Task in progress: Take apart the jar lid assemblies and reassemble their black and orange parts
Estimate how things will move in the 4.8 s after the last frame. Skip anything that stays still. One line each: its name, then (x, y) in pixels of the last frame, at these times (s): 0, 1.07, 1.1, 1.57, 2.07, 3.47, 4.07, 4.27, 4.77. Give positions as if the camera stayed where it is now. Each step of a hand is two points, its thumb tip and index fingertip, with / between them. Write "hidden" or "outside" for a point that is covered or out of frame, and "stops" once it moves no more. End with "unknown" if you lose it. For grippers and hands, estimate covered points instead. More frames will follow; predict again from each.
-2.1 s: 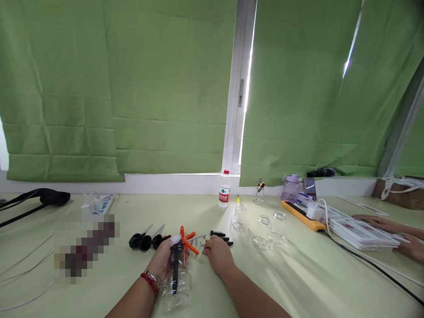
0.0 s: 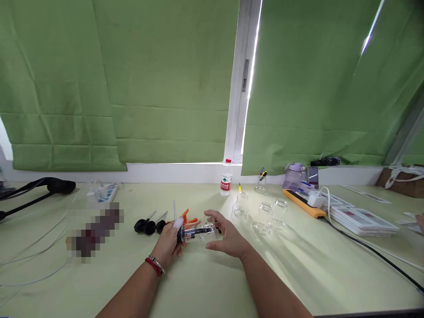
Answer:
clear glass jar: (203, 232) (203, 233) (203, 233) (203, 233) (204, 231) (266, 242) (263, 227) stops
black lid with metal spout: (180, 234) (180, 234) (180, 234) (179, 234) (176, 233) (179, 234) (183, 236) (187, 238) (191, 231)
black pump tube: (201, 231) (200, 231) (200, 232) (201, 232) (198, 227) (199, 229) (204, 233) (204, 236) (210, 230)
orange lever handle: (184, 216) (184, 215) (185, 215) (185, 215) (180, 212) (184, 213) (189, 215) (193, 216) (196, 252)
left hand: (185, 218)/(185, 231) (186, 219)/(182, 232) (186, 220)/(182, 232) (184, 219)/(182, 230) (181, 217)/(178, 230) (183, 220)/(180, 230) (188, 222)/(186, 233) (192, 224)/(191, 236) (196, 237)/(193, 222)
right hand: (208, 248)/(207, 214) (215, 222)/(208, 215) (216, 219)/(208, 216) (212, 228)/(207, 218) (208, 245)/(206, 219) (266, 253)/(271, 241) (249, 236)/(250, 231) (217, 244)/(206, 235) (214, 229)/(211, 238)

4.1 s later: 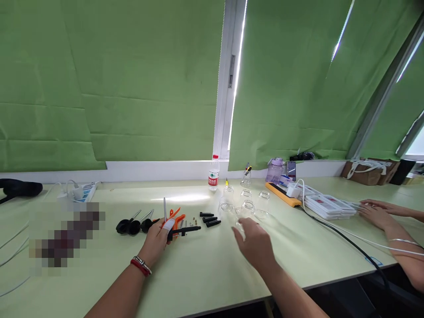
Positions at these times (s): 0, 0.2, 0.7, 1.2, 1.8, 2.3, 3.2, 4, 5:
black lid with metal spout: (170, 234) (173, 235) (178, 228) (180, 235) (183, 236) (183, 235) (180, 235) stops
black pump tube: (191, 229) (190, 232) (196, 226) (197, 232) (195, 233) (195, 233) (194, 233) (209, 226) (214, 223)
orange lever handle: (175, 213) (179, 213) (183, 248) (187, 254) (190, 254) (190, 253) (188, 252) (185, 256) (185, 255)
left hand: (175, 219)/(172, 231) (178, 221)/(178, 233) (182, 234)/(179, 219) (190, 239)/(186, 240) (189, 237)/(182, 245) (189, 236)/(182, 244) (189, 234)/(178, 243) stops
right hand: (234, 228)/(235, 223) (203, 238)/(193, 231) (200, 224)/(198, 233) (200, 231)/(201, 237) (197, 231)/(194, 231) (198, 230)/(196, 230) (197, 230)/(194, 230) (211, 226)/(210, 227) (218, 213)/(221, 221)

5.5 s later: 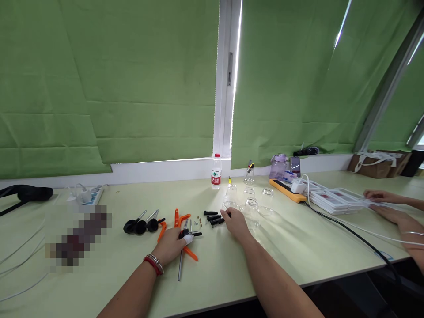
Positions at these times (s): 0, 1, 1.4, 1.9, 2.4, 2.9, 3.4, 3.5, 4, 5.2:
black lid with metal spout: (184, 234) (184, 234) (184, 234) (184, 234) (184, 235) (184, 235) (185, 236) (186, 237) (194, 248) (192, 232)
black pump tube: (218, 221) (214, 223) (211, 228) (215, 226) (214, 226) (216, 226) stops
orange lever handle: (191, 254) (191, 255) (191, 255) (191, 254) (190, 255) (189, 257) (187, 260) (186, 260) (181, 269) (180, 258)
left hand: (192, 234)/(183, 241) (192, 235)/(183, 241) (191, 235)/(183, 241) (192, 236)/(183, 242) (192, 236)/(183, 242) (191, 238)/(184, 243) (190, 241)/(186, 244) (189, 242)/(186, 244) (193, 258)/(193, 257) (190, 245)/(189, 244)
right hand: (223, 210)/(226, 218) (217, 220)/(221, 222) (214, 229)/(217, 229) (218, 225)/(221, 224) (216, 225)/(216, 221) (206, 234)/(201, 235) (201, 232)/(199, 236) (200, 238)/(201, 246) (197, 237)/(197, 240) (188, 239)/(192, 232)

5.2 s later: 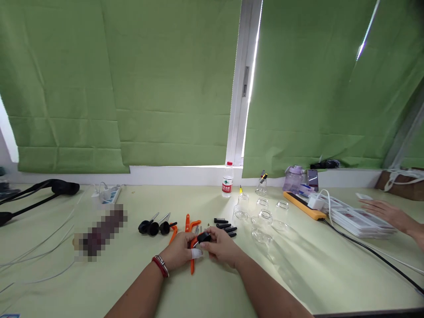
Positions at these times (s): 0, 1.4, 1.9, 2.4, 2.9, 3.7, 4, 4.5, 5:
black lid with metal spout: (204, 238) (209, 230) (130, 203) (143, 218) (147, 220) stops
orange lever handle: (192, 263) (185, 233) stops
left hand: (202, 252)/(201, 251) (195, 241)/(202, 233) (131, 215)/(125, 209) (141, 229)/(139, 221) (142, 233)/(142, 224) (171, 256)/(162, 233) (172, 283)/(163, 254) (171, 283)/(164, 253) (193, 291)/(185, 259)
right hand: (201, 246)/(203, 238) (212, 232)/(209, 228) (210, 234)/(209, 232) (208, 237)/(209, 235) (211, 232)/(212, 232) (231, 264)/(238, 237) (237, 279)/(242, 249) unknown

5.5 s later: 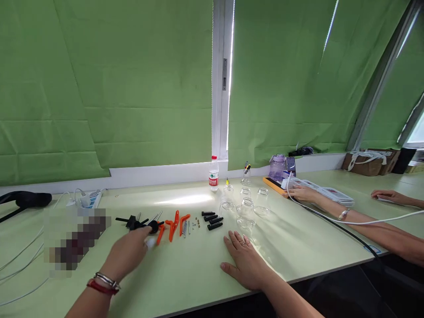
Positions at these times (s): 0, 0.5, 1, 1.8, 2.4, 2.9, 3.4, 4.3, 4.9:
black lid with metal spout: (141, 227) (147, 229) (146, 231) (145, 230) (142, 224) (160, 226) (161, 228) (179, 241) (180, 245)
left hand: (147, 241)/(151, 233) (145, 231)/(144, 235) (143, 230)/(142, 233) (147, 227)/(142, 235) (145, 221)/(140, 225) (161, 226)/(160, 219) (164, 227)/(163, 222) (180, 243)/(183, 236) (181, 249)/(187, 238)

